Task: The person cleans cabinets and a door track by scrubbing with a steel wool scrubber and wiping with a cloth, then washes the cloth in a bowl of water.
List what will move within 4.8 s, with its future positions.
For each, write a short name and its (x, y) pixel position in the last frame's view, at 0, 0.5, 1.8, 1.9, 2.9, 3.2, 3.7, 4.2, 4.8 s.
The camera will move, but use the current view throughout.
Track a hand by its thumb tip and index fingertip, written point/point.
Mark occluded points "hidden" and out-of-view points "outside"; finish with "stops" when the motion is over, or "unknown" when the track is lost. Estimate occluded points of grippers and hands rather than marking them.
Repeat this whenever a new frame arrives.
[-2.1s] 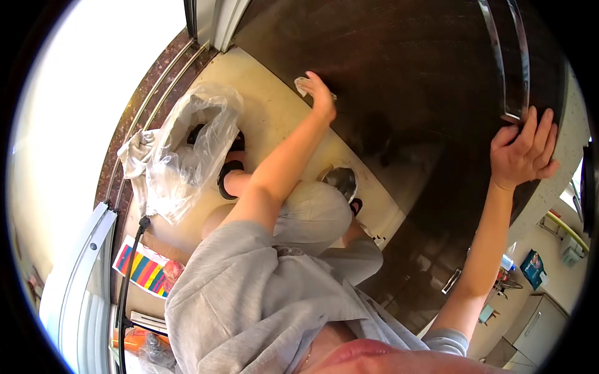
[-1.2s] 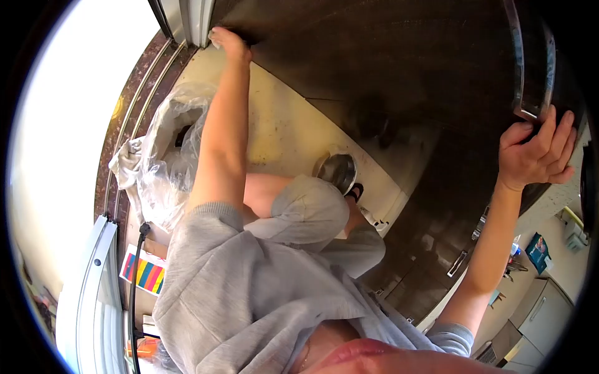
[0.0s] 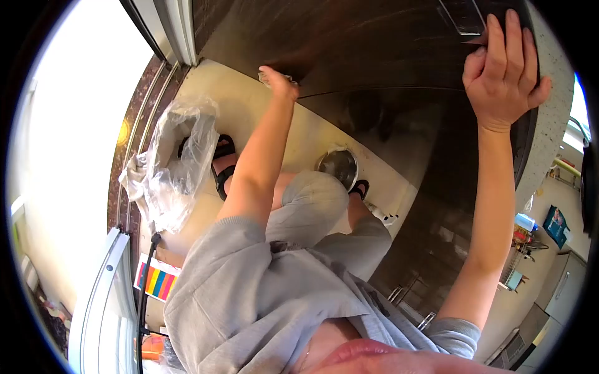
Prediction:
small off-white cleaning cloth: (270, 79) (280, 60) (398, 80) (363, 83) (339, 186) (335, 171) (325, 169) (326, 175) (337, 175)
left hand: (263, 67)/(278, 66) (314, 59)/(287, 52) (402, 104)/(411, 89) (370, 108)/(385, 101) (380, 180)/(379, 178) (370, 188)/(370, 183) (367, 196)/(368, 189) (364, 197)/(366, 189) (371, 199)/(369, 192)
right hand: (485, 43)/(487, 17) (485, 42)/(487, 17) (494, 80)/(514, 57) (450, 138)/(466, 119) (338, 187)/(337, 182) (328, 172)/(337, 168) (324, 168)/(326, 165) (330, 174)/(332, 175) (339, 178)/(339, 175)

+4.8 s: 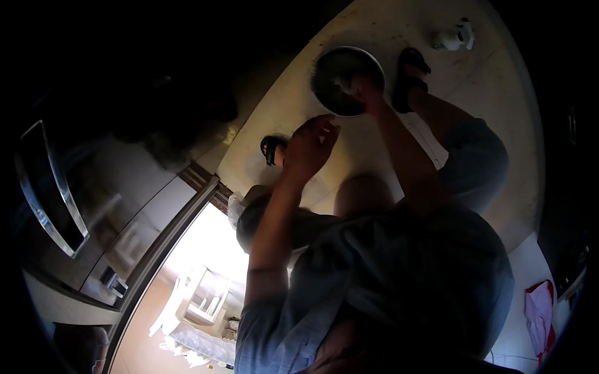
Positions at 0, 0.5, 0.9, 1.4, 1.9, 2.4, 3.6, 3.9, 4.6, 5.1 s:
small off-white cleaning cloth: (347, 86) (345, 92) (344, 89) (343, 84) (354, 85) (340, 68) (353, 95) (356, 101) (259, 171) (230, 201)
trash bin lined with a clear plastic bag: (236, 208) (236, 208) (236, 208) (236, 208) (236, 208) (236, 208) (236, 208) (236, 208) (263, 218) (304, 248)
left hand: (337, 131)/(331, 120) (338, 136)/(332, 124) (338, 136)/(331, 124) (331, 103)/(334, 100) (346, 75)/(353, 72) (358, 72)/(341, 63) (339, 120)/(326, 100) (234, 234)/(210, 225) (280, 236)/(282, 235) (321, 254)/(326, 254)
right hand: (352, 87)/(350, 81) (345, 89)/(345, 86) (341, 72)/(340, 68) (351, 79)/(348, 77) (353, 75)/(345, 71) (345, 64)/(335, 70) (336, 89)/(338, 90) (332, 94)/(340, 91) (235, 173)/(237, 159) (212, 206)/(208, 192)

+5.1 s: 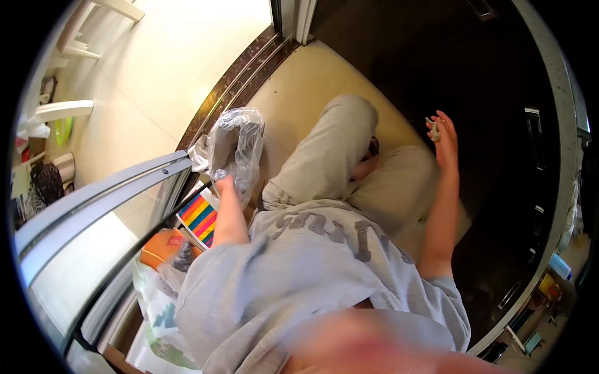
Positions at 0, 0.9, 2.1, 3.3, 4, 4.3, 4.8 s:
small off-white cleaning cloth: (433, 130) (337, 71) outside hidden hidden hidden hidden
left hand: (229, 173)/(225, 178) (325, 48)/(325, 49) outside unknown
right hand: (439, 119)/(437, 112) (358, 80)/(355, 79) (391, 42)/(383, 51) (369, 43)/(361, 49) (362, 40)/(353, 45) (361, 35)/(353, 42) (374, 37)/(364, 44)

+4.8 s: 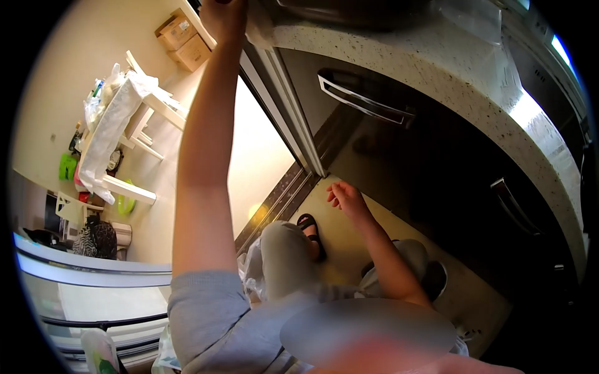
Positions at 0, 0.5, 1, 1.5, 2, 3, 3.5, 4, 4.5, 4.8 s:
small off-white cleaning cloth: (258, 23) (266, 43) (266, 40) (261, 54) (264, 53) (272, 57) (277, 60) (286, 134) (245, 68) (266, 86)
left hand: outside (251, 22)/(243, 23) (248, 14)/(238, 18) (254, 32)/(245, 28) (253, 24)/(243, 23) (258, 37)/(251, 37) (263, 51)/(258, 53) (281, 135)/(284, 133) (251, 136)/(253, 126) (258, 137)/(262, 127)
right hand: (334, 184)/(329, 191) (336, 181)/(331, 188) (335, 183)/(330, 190) (335, 181)/(329, 188) (336, 181)/(329, 189) (334, 183)/(329, 191) (324, 191)/(321, 197) (274, 157)/(272, 140) (242, 59)/(236, 56) (258, 69)/(259, 66)

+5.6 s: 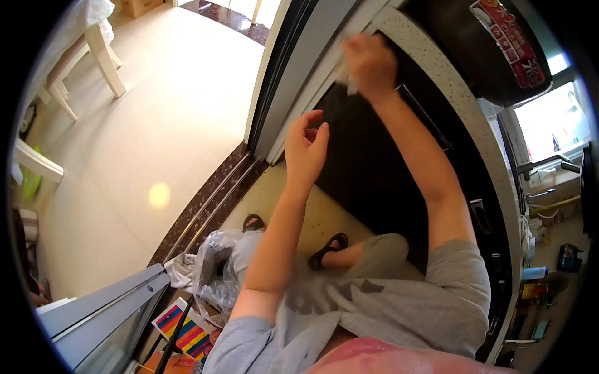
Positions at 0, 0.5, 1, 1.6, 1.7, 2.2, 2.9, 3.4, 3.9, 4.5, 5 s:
small off-white cleaning cloth: (346, 71) (299, 110) (296, 105) (276, 136) (270, 154) (282, 169) (277, 183) (263, 167) (264, 164) (267, 155) (265, 165)
left hand: (325, 124)/(320, 113) (347, 135)/(349, 126) (362, 154)/(366, 145) (361, 177)/(366, 161) (359, 181)/(365, 164) (292, 163)/(284, 147) (266, 201)/(261, 195) (254, 205)/(252, 202) (254, 205)/(252, 203) (259, 205)/(257, 202) (260, 205)/(258, 202)
right hand: (350, 50)/(350, 47) (302, 112)/(300, 108) (294, 112)/(292, 106) (281, 130)/(282, 128) (276, 146)/(276, 145) (294, 169)/(288, 167) (279, 176)/(278, 175) (267, 161)/(269, 163) (270, 159)/(269, 159) (269, 157)/(268, 152) (269, 161)/(269, 159)

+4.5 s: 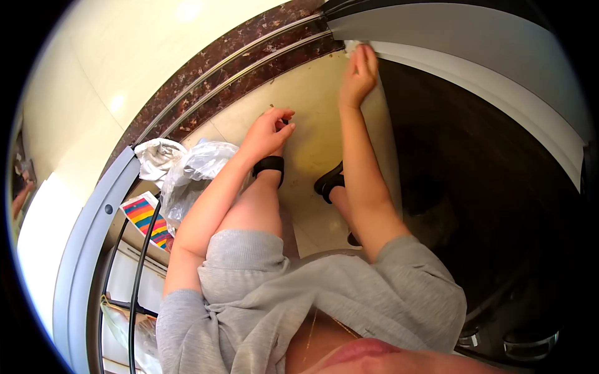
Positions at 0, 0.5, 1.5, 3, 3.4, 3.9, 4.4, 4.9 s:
small off-white cleaning cloth: (354, 48) (337, 45) (345, 52) (374, 60) (382, 62) (376, 60) (355, 69) (335, 49)
left hand: (290, 125)/(291, 114) (293, 127)/(292, 115) (296, 126)/(296, 114) (308, 127)/(307, 114) (303, 125)/(303, 113) (304, 128)/(304, 116) (304, 126)/(304, 114) (297, 124)/(297, 112)
right hand: (356, 53)/(359, 45) (348, 44)/(349, 41) (360, 47)/(360, 43) (393, 55)/(393, 49) (391, 55)/(391, 51) (391, 58)/(394, 59) (364, 61)/(356, 56) (341, 45)/(341, 41)

